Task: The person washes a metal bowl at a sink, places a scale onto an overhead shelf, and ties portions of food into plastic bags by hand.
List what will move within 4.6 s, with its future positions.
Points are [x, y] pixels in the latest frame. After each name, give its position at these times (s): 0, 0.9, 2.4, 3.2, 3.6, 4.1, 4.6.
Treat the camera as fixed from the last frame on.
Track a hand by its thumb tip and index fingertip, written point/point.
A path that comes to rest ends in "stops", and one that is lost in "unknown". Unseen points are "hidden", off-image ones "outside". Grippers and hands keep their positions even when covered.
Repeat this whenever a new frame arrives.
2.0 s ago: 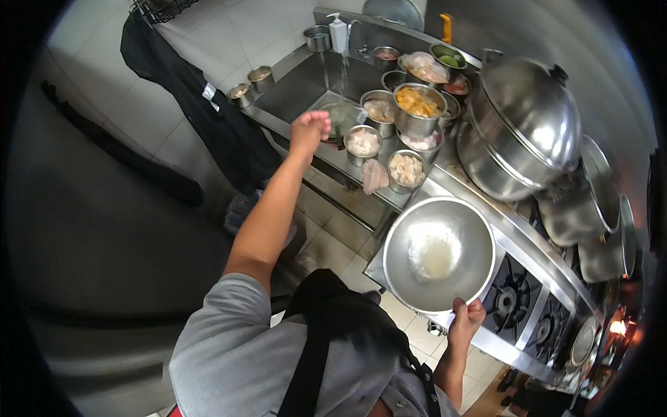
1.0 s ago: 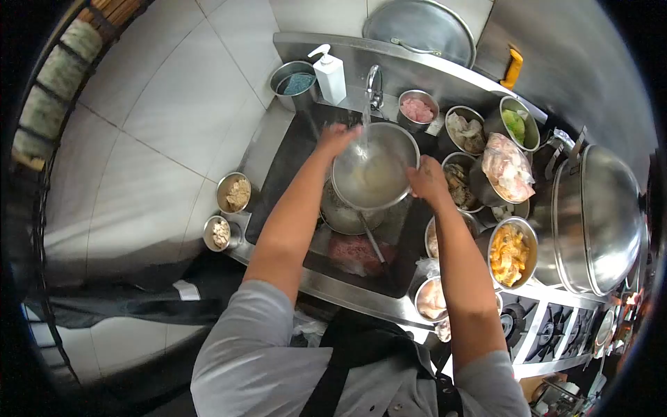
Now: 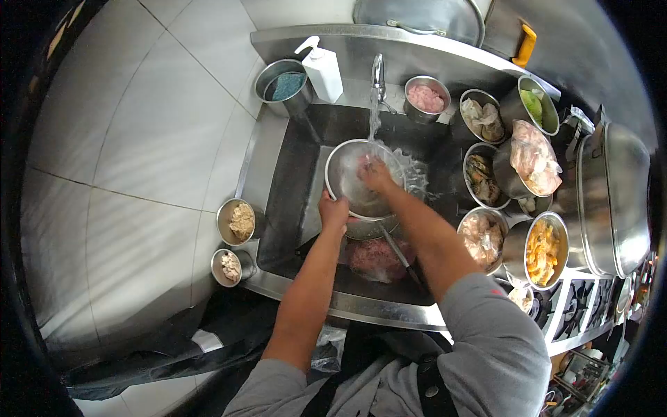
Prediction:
metal mixing bowl: [364, 179] [355, 162] [324, 253] [575, 377] outside outside outside
left hand: [346, 200]/[340, 183] [336, 184]/[324, 169] [298, 293]/[287, 285] [569, 379]/[575, 368] [549, 406]/[558, 395] outside outside
right hand: [355, 171]/[356, 169] [387, 146]/[391, 139] [483, 373]/[478, 365] [558, 397]/[554, 394] outside outside outside

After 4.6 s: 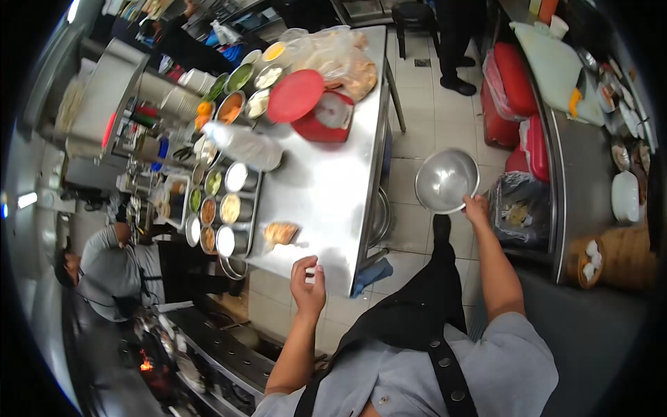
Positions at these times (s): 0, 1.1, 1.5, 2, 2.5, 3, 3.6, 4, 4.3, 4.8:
red kitchen scale: [313, 107] [313, 107] [313, 107] [313, 107] [307, 106] [324, 134] [372, 110] [455, 20] outside hidden
left hand: [320, 267]/[315, 258] [362, 158]/[347, 147] [337, 159]/[318, 154] [241, 127]/[211, 146] [268, 142]/[242, 160] [332, 153]/[320, 142] [381, 130]/[364, 112] [451, 25]/[431, 11] [435, 2]/outside outside
right hand: [465, 197]/[465, 206] [360, 80]/[360, 88] [412, 162]/[412, 160] [375, 136]/[371, 121] [319, 137]/[316, 93] [359, 144]/[375, 122] [419, 124]/[409, 109] [497, 47]/[481, 35] outside unknown

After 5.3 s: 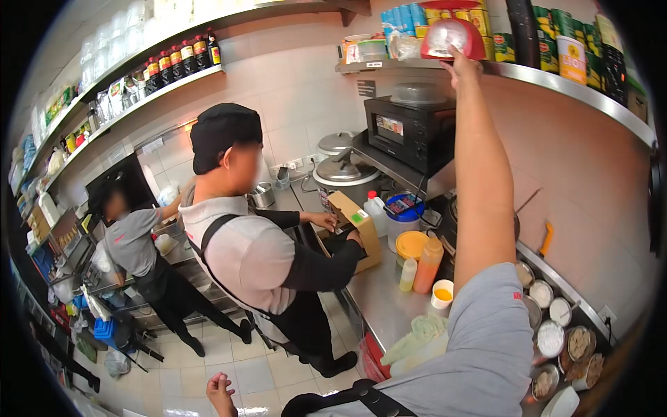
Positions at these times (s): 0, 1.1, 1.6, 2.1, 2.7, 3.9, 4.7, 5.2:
plastic-wrapped stack of cups: hidden hidden hidden hidden hidden [98, 273] [114, 208] [143, 201]
left hand: [223, 378]/[222, 374] outside unknown
right hand: [447, 45]/[456, 51] [281, 310]/[260, 289] outside outside/[190, 414] [188, 369]/[188, 367] [113, 279]/[115, 284] [131, 227]/[136, 227] [136, 263]/[140, 267]

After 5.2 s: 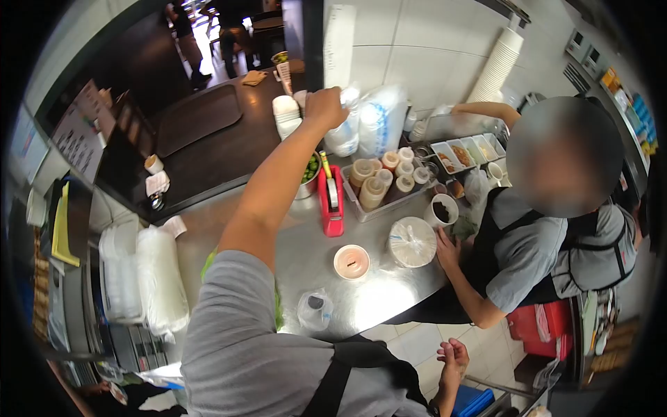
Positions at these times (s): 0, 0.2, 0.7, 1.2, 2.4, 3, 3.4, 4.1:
plastic-wrapped stack of cups: [342, 125] [346, 140] [364, 145] [364, 145] hidden hidden hidden hidden
empty clear plastic bag: hidden hidden hidden [395, 72] [553, 364] [572, 373] [580, 364] hidden
left hand: [345, 110]/[338, 101] [345, 123]/[343, 117] [373, 93]/[370, 93] [377, 27]/[376, 32] [559, 361]/[557, 361] [578, 371]/[578, 374] [590, 361]/[589, 362] unknown
right hand: [448, 344]/[450, 340] [451, 358]/[454, 356] [451, 379]/[458, 374] [467, 392]/[473, 387] [548, 381]/[550, 380] [573, 380]/[570, 382] [574, 400]/[573, 406] unknown

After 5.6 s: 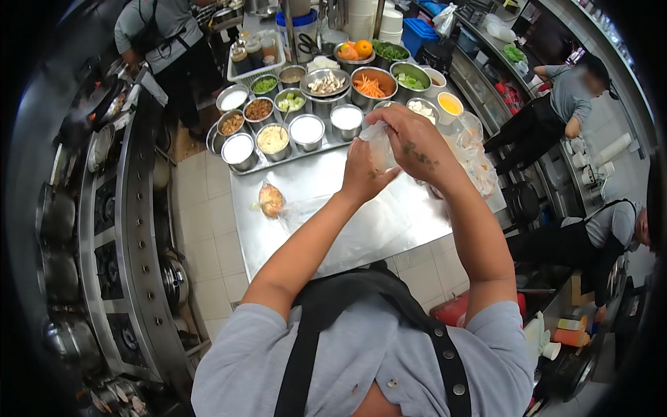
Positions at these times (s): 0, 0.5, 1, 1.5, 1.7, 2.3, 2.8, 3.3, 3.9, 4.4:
small clear bag of food: [379, 151] [383, 189] [403, 187] [408, 187] [410, 187] [416, 187] [415, 196] [482, 180] [408, 188] [419, 183]
left hand: [399, 174]/[379, 135] [389, 184]/[392, 167] [404, 180]/[409, 172] [409, 193]/[413, 181] [413, 193]/[415, 174] [412, 186]/[414, 180] [417, 204]/[415, 196] [469, 172]/[464, 169] [395, 186]/[394, 182] [407, 186]/[407, 184]
right hand: [391, 128]/[378, 119] [396, 176]/[393, 164] [420, 164]/[416, 151] [423, 188]/[421, 181] [411, 192]/[410, 182] [441, 191]/[440, 191] [423, 200]/[422, 204] [453, 194]/[447, 194] [411, 199]/[415, 183] [416, 191]/[419, 186]

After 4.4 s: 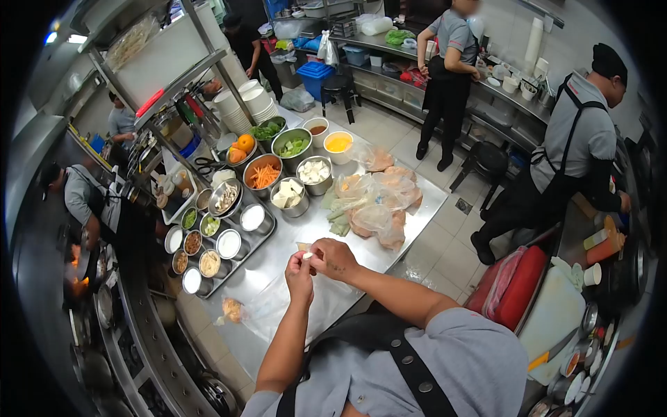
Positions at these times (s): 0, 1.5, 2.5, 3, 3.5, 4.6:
small clear bag of food: [306, 253] [311, 256] [279, 243] [268, 244] stops
small clear bag of food: [379, 225] [379, 225] [372, 222] [332, 242] [312, 268] [355, 258]
left hand: [308, 256]/[309, 255] [313, 258]/[316, 262] [287, 242]/[280, 239] [350, 254]/[326, 229] [321, 267]/[320, 263] [336, 244]/[336, 238]
right hand: [313, 259]/[315, 253] [318, 264]/[320, 262] [374, 232]/[383, 209] [339, 242]/[334, 238] [329, 265]/[329, 262] [343, 234]/[338, 235]

